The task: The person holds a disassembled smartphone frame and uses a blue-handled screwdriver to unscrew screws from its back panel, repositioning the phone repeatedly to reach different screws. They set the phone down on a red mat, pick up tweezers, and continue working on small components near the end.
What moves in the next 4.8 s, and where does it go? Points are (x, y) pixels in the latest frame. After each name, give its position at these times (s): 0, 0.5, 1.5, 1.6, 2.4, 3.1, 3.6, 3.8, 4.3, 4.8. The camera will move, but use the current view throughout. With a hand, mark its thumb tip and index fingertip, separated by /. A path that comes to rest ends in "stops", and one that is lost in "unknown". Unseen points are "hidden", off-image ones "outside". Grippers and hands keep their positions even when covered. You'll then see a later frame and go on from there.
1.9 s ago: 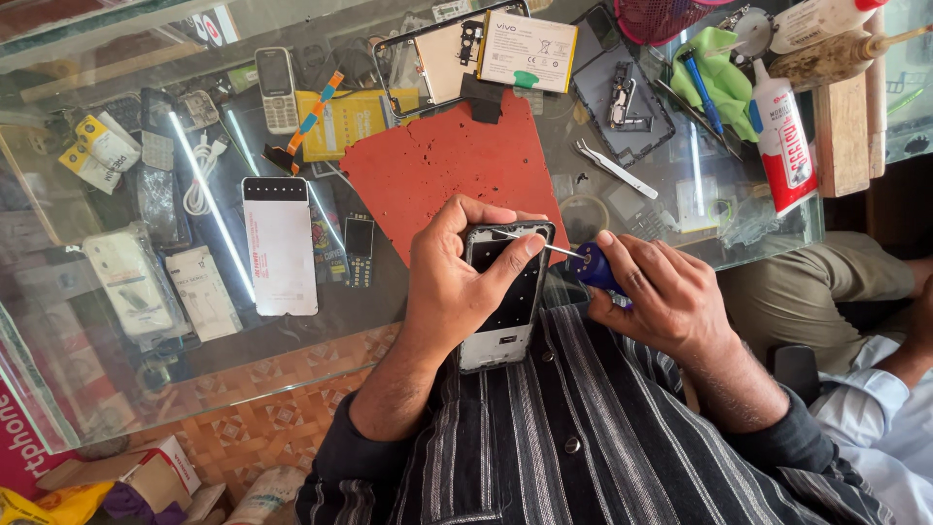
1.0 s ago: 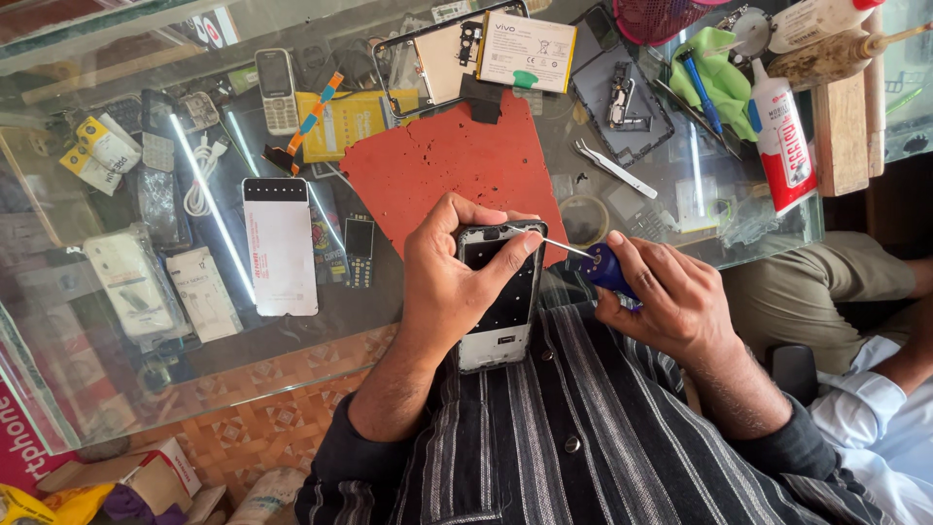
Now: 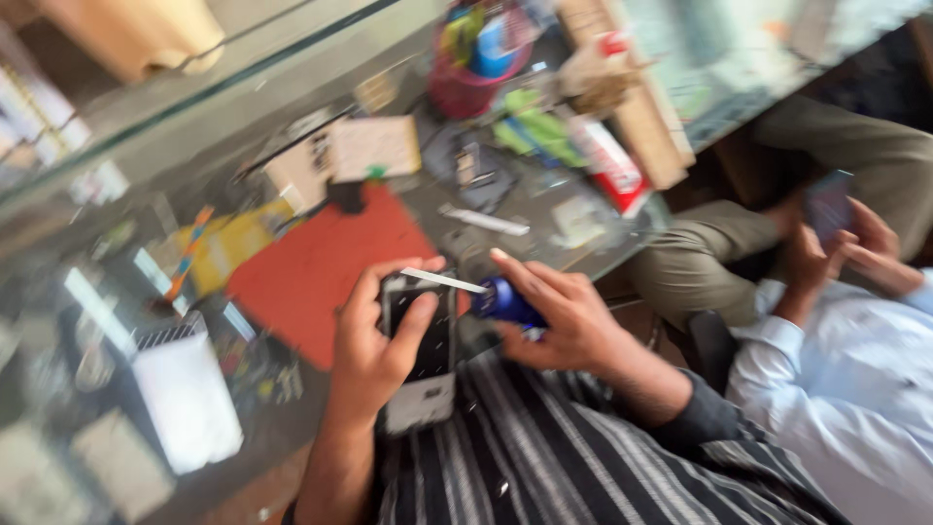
disassembled smartphone frame: (420, 350) (423, 338) (339, 273) (330, 273) (305, 352) (321, 393) (306, 366) (302, 354) (325, 329) (310, 336)
blue-handled screwdriver: (500, 300) (495, 268) (476, 275) (478, 274) (519, 350) (526, 347) (527, 346) (526, 347) (530, 352) (532, 368)
left hand: (427, 298)/(416, 271) (414, 317)/(424, 281) (435, 289)/(410, 220) (427, 282)/(405, 225) (423, 322)/(406, 270) (430, 347)/(416, 304) (432, 358)/(416, 316) (429, 365)/(416, 321) (426, 377)/(401, 304) (398, 390)/(388, 317)
right hand: (503, 325)/(496, 247) (479, 303)/(484, 253) (455, 304)/(455, 270) (465, 305)/(459, 270) (522, 376)/(513, 309) (528, 369)/(519, 310) (529, 367)/(522, 308) (529, 369)/(520, 310) (535, 376)/(524, 316) (542, 389)/(527, 333)

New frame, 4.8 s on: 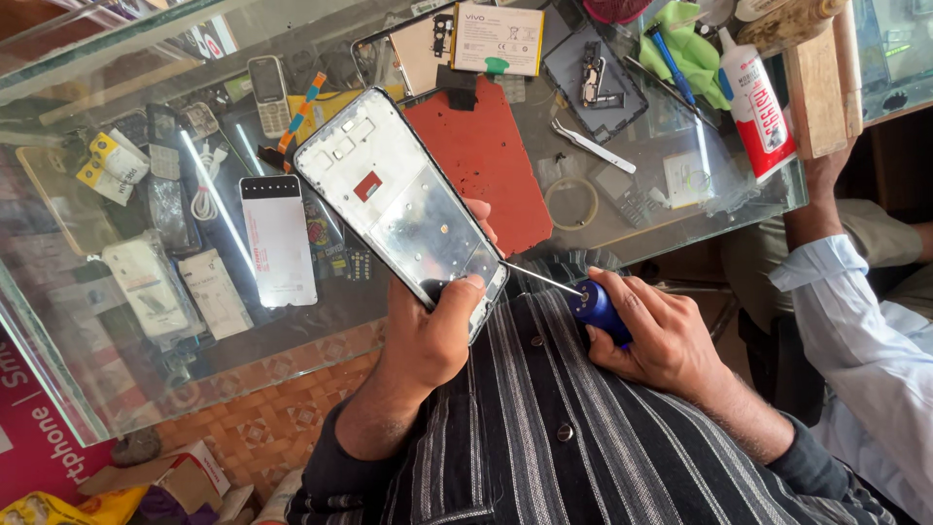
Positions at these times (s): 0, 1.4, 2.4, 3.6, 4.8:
disassembled smartphone frame: (401, 211) (427, 209) (433, 217) (396, 201) (386, 209)
blue-handled screwdriver: (593, 303) (594, 297) (598, 300) (604, 249) (578, 263)
left hand: (468, 282)/(474, 213) (483, 289)/(489, 227) (487, 301)/(487, 233) (464, 256)/(450, 185) (438, 254)/(424, 172)
right hand: (598, 326)/(600, 269) (598, 318)/(598, 261) (599, 322)/(605, 265) (597, 276)/(612, 219) (576, 290)/(572, 229)

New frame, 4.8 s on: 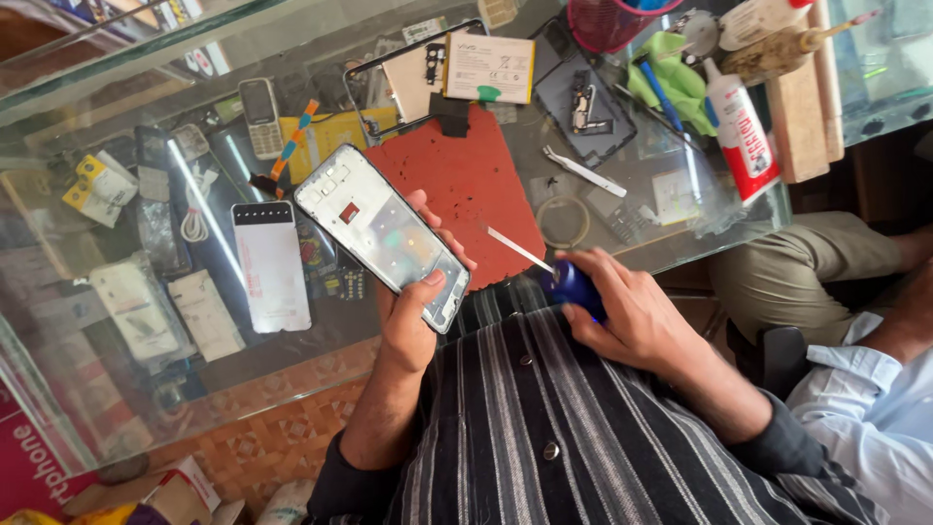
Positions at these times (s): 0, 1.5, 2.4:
disassembled smartphone frame: (380, 236) (445, 213) (445, 213)
blue-handled screwdriver: (571, 284) (438, 377) (471, 347)
silver tweezers: (586, 174) hidden (557, 297)
left hand: (433, 280)/(418, 197) (490, 270)/(498, 300) (515, 321)/(492, 337)
right hand: (571, 311)/(565, 251) (567, 198)/(570, 185) (555, 304)/(540, 286)

